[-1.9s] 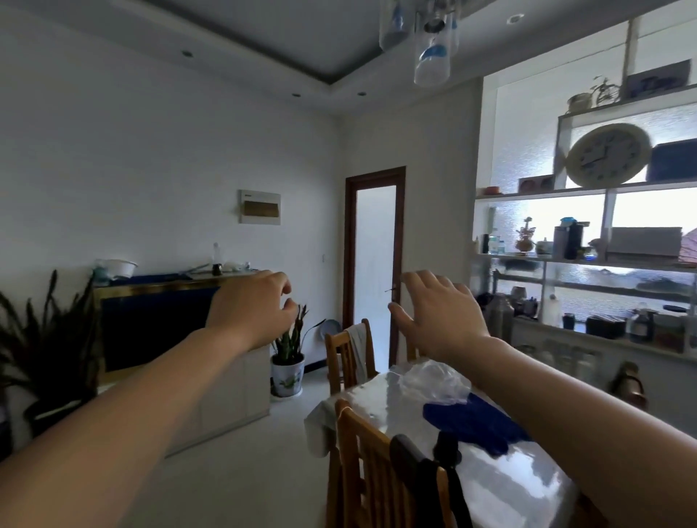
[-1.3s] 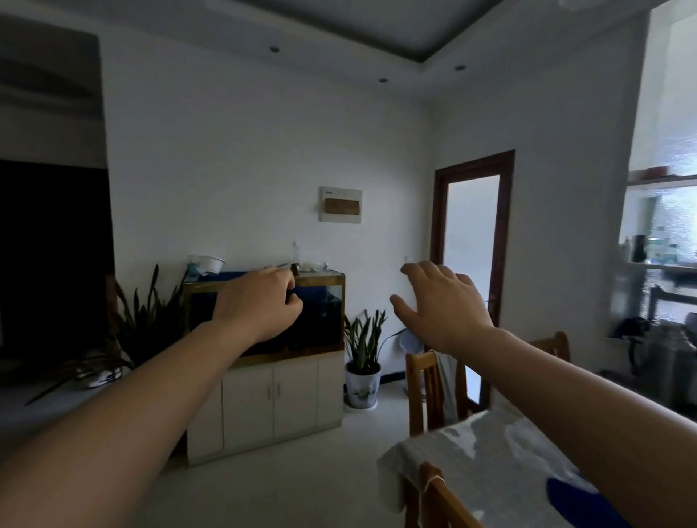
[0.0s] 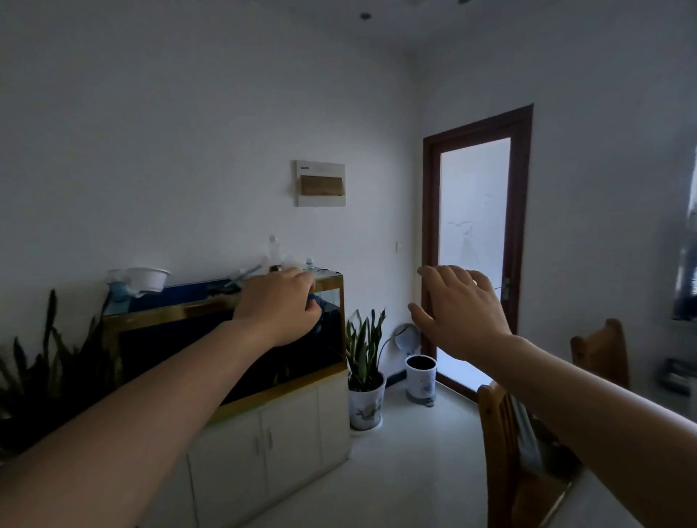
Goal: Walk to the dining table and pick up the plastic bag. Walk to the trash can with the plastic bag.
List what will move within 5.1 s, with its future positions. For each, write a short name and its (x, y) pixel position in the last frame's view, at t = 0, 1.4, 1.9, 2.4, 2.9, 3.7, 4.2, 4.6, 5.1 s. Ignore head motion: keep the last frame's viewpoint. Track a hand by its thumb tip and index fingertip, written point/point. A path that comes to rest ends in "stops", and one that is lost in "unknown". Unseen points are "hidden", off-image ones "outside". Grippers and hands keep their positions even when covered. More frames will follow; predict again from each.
clear plastic bag: outside outside outside outside outside (637, 387) (478, 332) (418, 332) (433, 337)
left hand: (319, 294)/(316, 287) (640, 292)/(642, 290) outside outside outside (590, 338)/(589, 338) (433, 297)/(433, 292) (377, 300)/(375, 298) (401, 299)/(401, 303)
right hand: (413, 300)/(422, 270) outside outside outside outside (642, 409)/(680, 408) (507, 325)/(506, 325) (455, 312)/(455, 309) (452, 303)/(457, 304)

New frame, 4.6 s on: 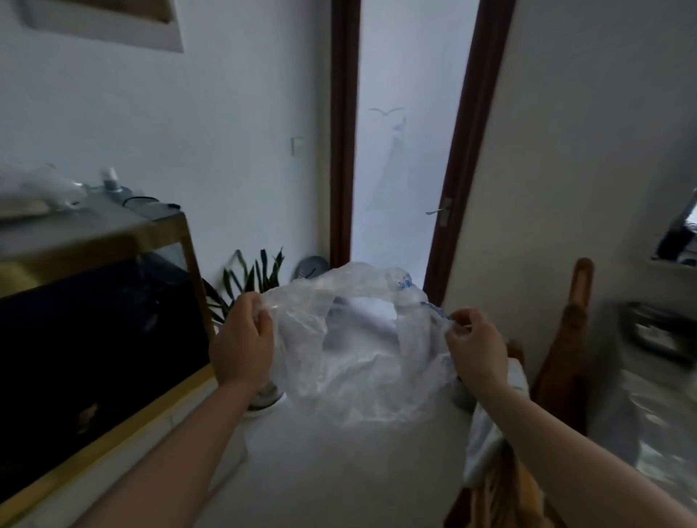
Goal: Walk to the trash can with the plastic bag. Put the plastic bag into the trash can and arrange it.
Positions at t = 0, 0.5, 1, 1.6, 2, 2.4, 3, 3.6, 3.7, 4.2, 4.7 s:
clear plastic bag: (357, 346) (373, 323) (392, 285) (378, 255) (375, 245) (376, 249) (369, 263) (355, 267) (353, 269) (346, 286) (340, 302)
left hand: (263, 308)/(258, 300) (317, 266)/(316, 275) (363, 239)/(362, 241) (351, 218)/(354, 220) (360, 204)/(361, 215) (356, 229)/(357, 225) (345, 248)/(347, 250) (337, 253)/(333, 253) (338, 257)/(331, 254) (330, 275)/(324, 271) (324, 291)/(320, 289)
right hand: (451, 323)/(449, 313) (415, 272)/(421, 270) (425, 245)/(430, 245) (393, 224)/(404, 220) (392, 222)/(397, 212) (394, 221)/(392, 216) (380, 234)/(377, 233) (360, 244)/(356, 242) (358, 248)/(354, 246) (350, 267)/(347, 266) (340, 279)/(341, 280)

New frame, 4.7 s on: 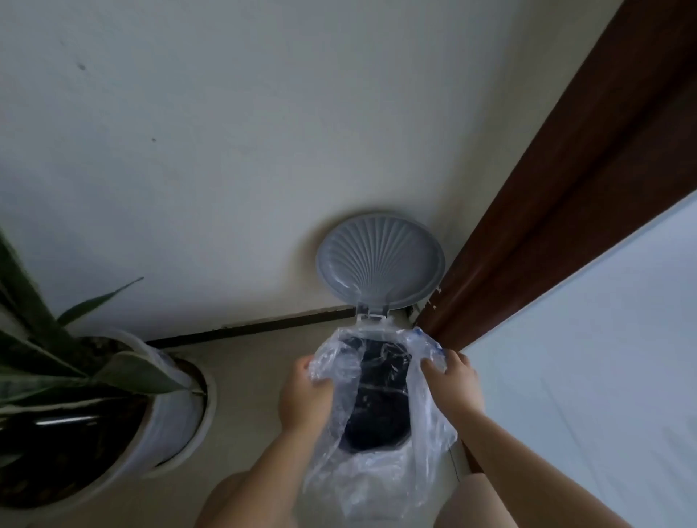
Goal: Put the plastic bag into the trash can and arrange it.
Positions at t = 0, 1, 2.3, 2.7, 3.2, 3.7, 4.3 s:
clear plastic bag: (378, 419) (379, 415) (374, 379) (369, 393) (368, 395) (364, 388) (367, 397)
left hand: (325, 380)/(321, 362) (351, 374)/(355, 373) (310, 342)/(309, 355) (291, 342)/(298, 358) (339, 426)/(341, 411) (341, 421)/(344, 416) (347, 426)/(350, 423)
right hand: (428, 358)/(440, 347) (380, 374)/(375, 376) (425, 362)/(422, 365) (441, 356)/(441, 342) (415, 420)/(435, 407) (380, 427)/(383, 419) (401, 443)/(408, 414)

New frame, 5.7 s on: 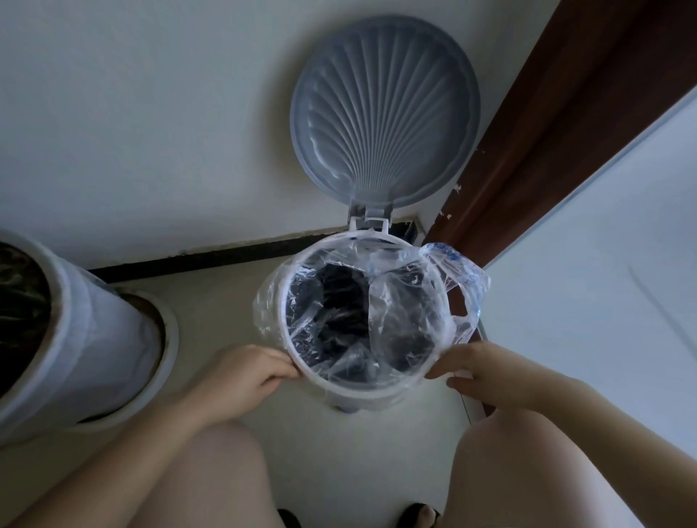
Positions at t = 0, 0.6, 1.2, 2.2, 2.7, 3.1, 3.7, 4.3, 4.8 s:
left hand: (281, 378)/(302, 378) (317, 278)/(300, 251) (323, 277)/(310, 239) (365, 344)/(337, 318) (348, 307)/(346, 282) (346, 283)/(337, 232) (349, 272)/(338, 227) (340, 371)/(352, 333) (335, 386)/(326, 361)
right hand: (453, 376)/(424, 374) (409, 271)/(419, 236) (409, 279)/(434, 236) (358, 334)/(347, 285) (350, 312)/(352, 281) (414, 282)/(417, 241) (445, 278)/(437, 280) (404, 368)/(394, 335) (408, 384)/(406, 347)

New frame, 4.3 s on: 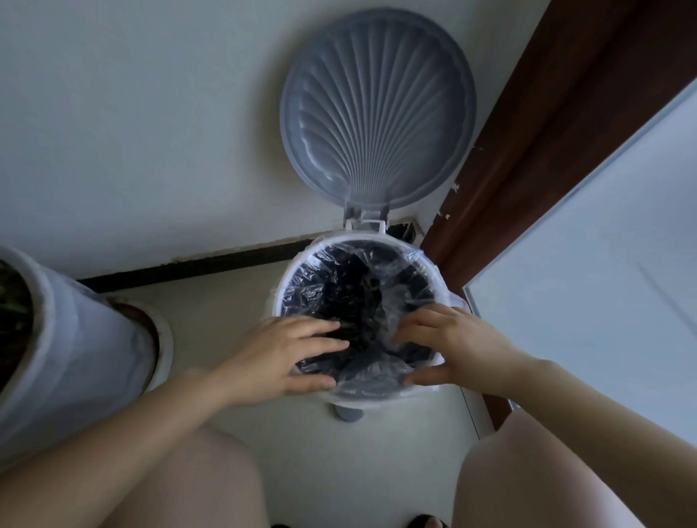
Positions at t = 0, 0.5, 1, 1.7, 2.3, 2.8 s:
left hand: (336, 381)/(349, 340) (332, 396)/(323, 370) (327, 420)/(332, 347) (311, 324)/(287, 271) (365, 341)/(363, 319) (373, 338)/(360, 323)
right hand: (405, 376)/(393, 341) (409, 392)/(406, 353) (420, 386)/(407, 329) (413, 320)/(429, 286) (391, 331)/(383, 297) (374, 335)/(377, 313)

